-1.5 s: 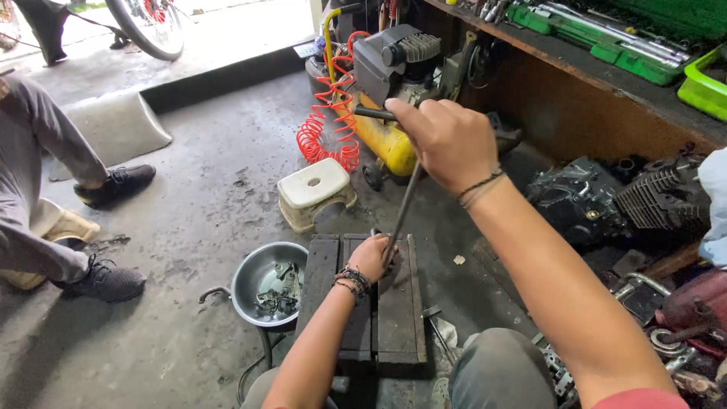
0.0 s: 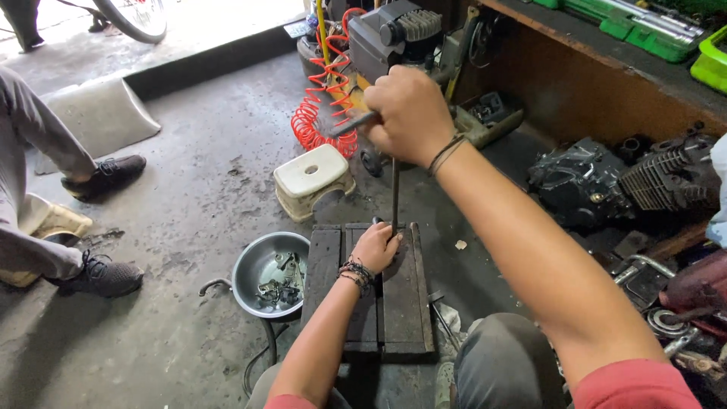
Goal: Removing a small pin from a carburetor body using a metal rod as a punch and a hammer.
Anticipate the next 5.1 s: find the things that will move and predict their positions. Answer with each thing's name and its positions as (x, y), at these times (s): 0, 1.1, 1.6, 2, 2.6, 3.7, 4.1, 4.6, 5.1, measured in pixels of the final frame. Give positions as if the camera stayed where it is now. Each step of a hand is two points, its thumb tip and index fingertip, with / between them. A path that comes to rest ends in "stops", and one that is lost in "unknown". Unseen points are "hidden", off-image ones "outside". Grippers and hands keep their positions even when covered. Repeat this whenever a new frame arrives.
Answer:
T-handle socket wrench: (395, 180) (432, 176) (413, 181) (406, 170) (392, 156) (489, 294) (451, 299) (438, 295) (438, 295)
black carburetor body with bent rubber hose: (392, 240) (389, 242) (389, 243) (387, 245) (387, 243) (385, 247) (380, 248) (377, 244) (377, 240)
left hand: (398, 237)/(389, 244) (389, 253)/(392, 234) (397, 247)/(389, 237) (395, 249)/(388, 241) (397, 247)/(388, 240) (386, 259)/(393, 234) (381, 258)/(389, 235) (381, 255)/(388, 234) (382, 250)/(386, 230)
right hand: (366, 119)/(380, 114) (393, 112)/(401, 122) (382, 102)/(391, 117) (407, 100)/(402, 107) (401, 104)/(400, 130) (538, 261)/(532, 273) (468, 278)/(475, 282) (443, 285)/(447, 269) (428, 293)/(434, 291)

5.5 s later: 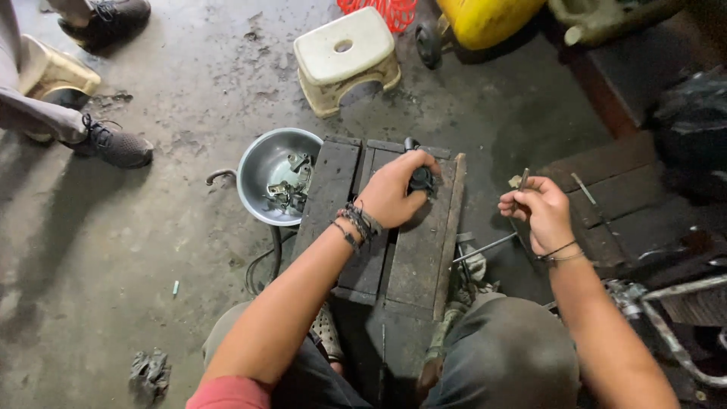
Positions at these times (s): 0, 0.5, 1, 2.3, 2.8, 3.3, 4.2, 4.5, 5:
black carburetor body with bent rubber hose: (421, 180) (385, 183) (395, 258) (400, 247) (411, 239) (415, 240) (399, 256) (382, 255) (378, 250)
short metal punch rod: (521, 185) (486, 180) (445, 251) (438, 253) (456, 251) (456, 254) (429, 267) (425, 245) (433, 267)
left hand: (419, 193)/(436, 168) (397, 197)/(388, 130) (415, 260)/(397, 215) (421, 274)/(391, 197) (381, 230)/(408, 240) (399, 258)/(423, 240) (365, 218)/(388, 210) (346, 213)/(375, 207) (346, 211)/(370, 220)
right hand: (520, 194)/(525, 184) (482, 184)/(475, 170) (426, 245)/(431, 241) (428, 245)/(430, 256) (439, 240)/(445, 252) (439, 236)/(443, 249) (421, 250)/(418, 230) (451, 234)/(439, 226) (467, 257)/(479, 249)

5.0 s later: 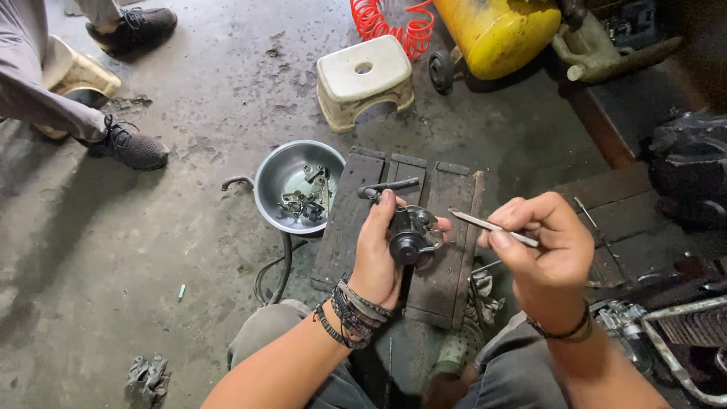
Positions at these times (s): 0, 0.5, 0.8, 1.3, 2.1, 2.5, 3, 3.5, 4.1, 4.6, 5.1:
black carburetor body with bent rubber hose: (409, 234) (407, 245) (414, 255) (422, 266) (413, 268) (403, 244) (399, 230) (406, 232) (434, 205) (434, 226) (454, 246)
short metal punch rod: (494, 228) (462, 235) (460, 239) (473, 234) (470, 254) (456, 239) (475, 213) (458, 232) (490, 187) (475, 247) (483, 288)
left hand: (381, 196)/(401, 206) (381, 209)/(399, 204) (394, 222)/(403, 200) (415, 242)/(409, 206) (396, 242)/(402, 206) (376, 211)/(395, 197) (374, 191)/(403, 204) (381, 191)/(407, 207) (397, 202)/(400, 192) (393, 200)/(398, 199) (428, 243)/(420, 224)
right hand: (498, 239)/(512, 230) (471, 248)/(463, 236) (472, 251)/(465, 240) (496, 244)/(489, 235) (476, 261)/(474, 252) (457, 247)/(450, 238) (477, 216)/(472, 210) (456, 239)/(451, 229) (505, 189)/(491, 198) (418, 249)/(477, 252) (433, 259)/(472, 273)

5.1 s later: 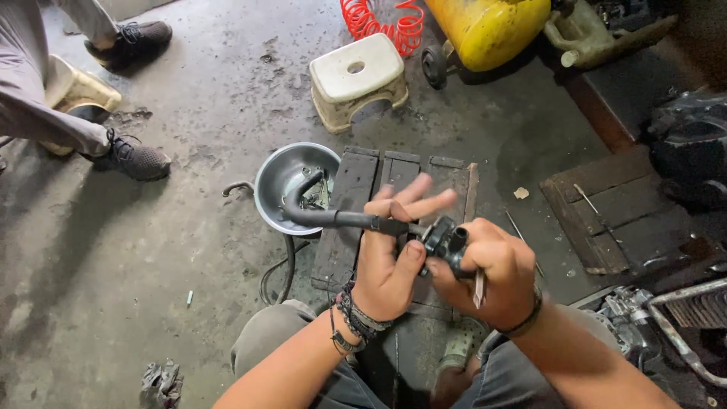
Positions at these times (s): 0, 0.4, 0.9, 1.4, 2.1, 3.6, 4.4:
black carburetor body with bent rubber hose: (446, 243) (451, 251) (442, 243) (470, 230) (471, 227) (455, 193) (429, 207)
short metal punch rod: (479, 284) (482, 308) (466, 298) (516, 263) (512, 234) (512, 179) (478, 216)
left hand: (417, 242)/(411, 224) (418, 243)/(416, 231) (409, 219)/(414, 219) (453, 272)/(445, 271) (451, 254)/(439, 200) (410, 214)/(425, 194) (412, 208)/(404, 198)
right hand: (428, 258)/(468, 269) (437, 265)/(475, 283) (433, 244)/(472, 274) (474, 235)/(502, 250) (476, 215)/(497, 233) (480, 184)/(489, 196) (442, 221)/(469, 225)

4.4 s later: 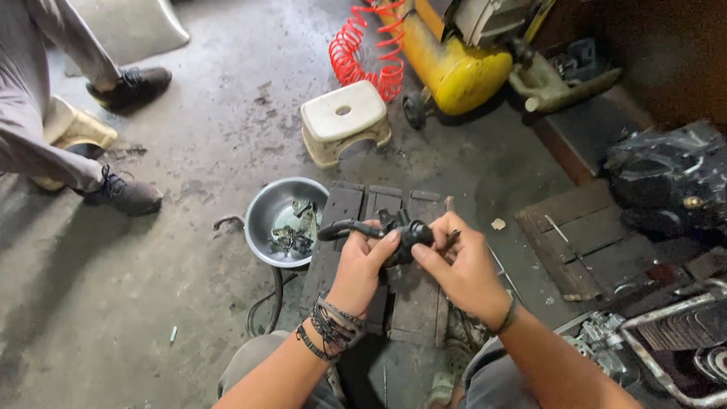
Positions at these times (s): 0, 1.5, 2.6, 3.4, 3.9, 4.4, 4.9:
black carburetor body with bent rubber hose: (404, 235) (387, 258) (395, 266) (394, 265) (383, 264) (396, 266) (397, 268)
short metal punch rod: (449, 242) (429, 251) (433, 271) (441, 267) (475, 245) (418, 259) (426, 262)
left hand: (389, 236)/(382, 227) (368, 236)/(373, 222) (376, 242)/(375, 232) (376, 244)/(376, 235) (361, 236)/(376, 231) (379, 247)/(377, 237) (378, 249)/(379, 240)
right hand: (416, 248)/(441, 251) (428, 261)/(425, 247) (425, 276)/(420, 264) (434, 271)/(430, 258) (469, 252)/(469, 233) (417, 273)/(414, 263) (418, 268)/(416, 260)

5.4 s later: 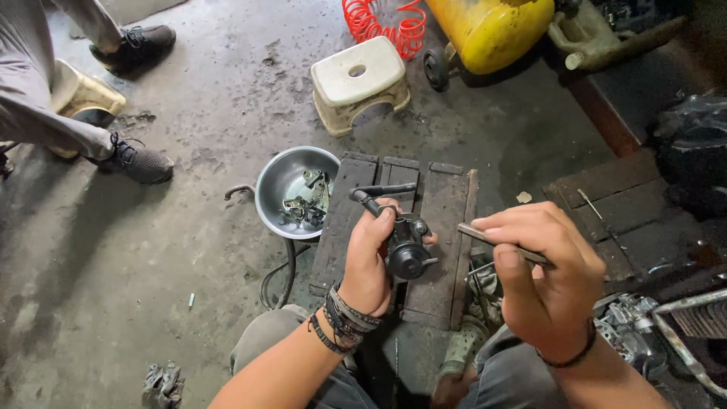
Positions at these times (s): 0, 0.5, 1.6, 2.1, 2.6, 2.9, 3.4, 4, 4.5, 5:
black carburetor body with bent rubber hose: (407, 247) (424, 247) (422, 236) (423, 241) (424, 243) (429, 246) (411, 241) (425, 242) (427, 239) (417, 238)
short metal punch rod: (503, 244) (447, 241) (482, 246) (482, 255) (478, 262) (467, 249) (480, 239) (479, 255) (469, 247) (498, 232)
left hand: (386, 216)/(398, 209) (406, 225)/(406, 214) (407, 214)/(406, 207) (401, 217)/(403, 203) (404, 221)/(404, 208) (411, 224)/(411, 214) (390, 213)/(403, 208) (405, 220)/(405, 210) (408, 221)/(407, 210) (395, 216)/(401, 204)
right hand: (496, 248)/(490, 237) (443, 256)/(442, 246) (469, 247)/(469, 237) (469, 261)/(470, 247) (464, 268)/(463, 258) (452, 250)/(454, 245) (473, 238)/(471, 232) (469, 255)/(465, 249) (456, 245)/(457, 237) (489, 226)/(484, 221)

